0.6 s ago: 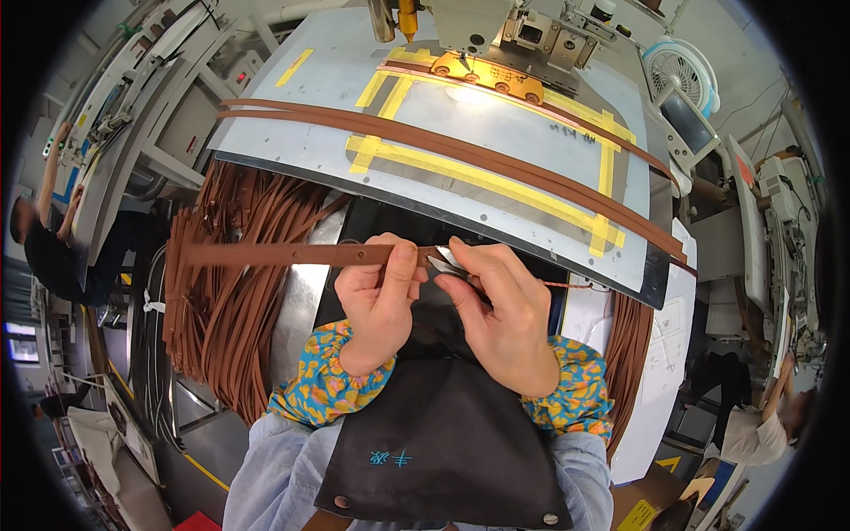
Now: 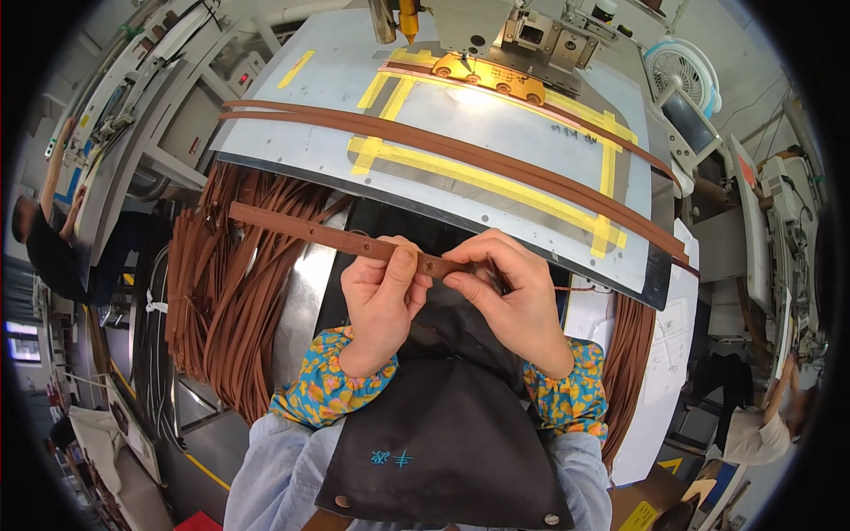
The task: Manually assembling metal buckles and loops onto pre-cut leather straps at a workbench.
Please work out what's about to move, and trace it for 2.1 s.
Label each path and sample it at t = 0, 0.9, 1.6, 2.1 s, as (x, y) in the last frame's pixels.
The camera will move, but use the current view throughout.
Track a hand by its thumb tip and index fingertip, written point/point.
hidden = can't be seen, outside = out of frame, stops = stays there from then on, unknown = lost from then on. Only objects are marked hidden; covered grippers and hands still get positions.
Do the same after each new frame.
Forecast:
brown leather strap with holes: (340, 240) (327, 243) (318, 260) (323, 251)
red-handled thread snips: (489, 275) (458, 274) stops
left hand: (400, 244)/(419, 255) (403, 249)/(416, 258) (409, 256)/(419, 264) (414, 255)/(423, 263)
right hand: (450, 280)/(453, 258) (456, 290)/(467, 270) stops

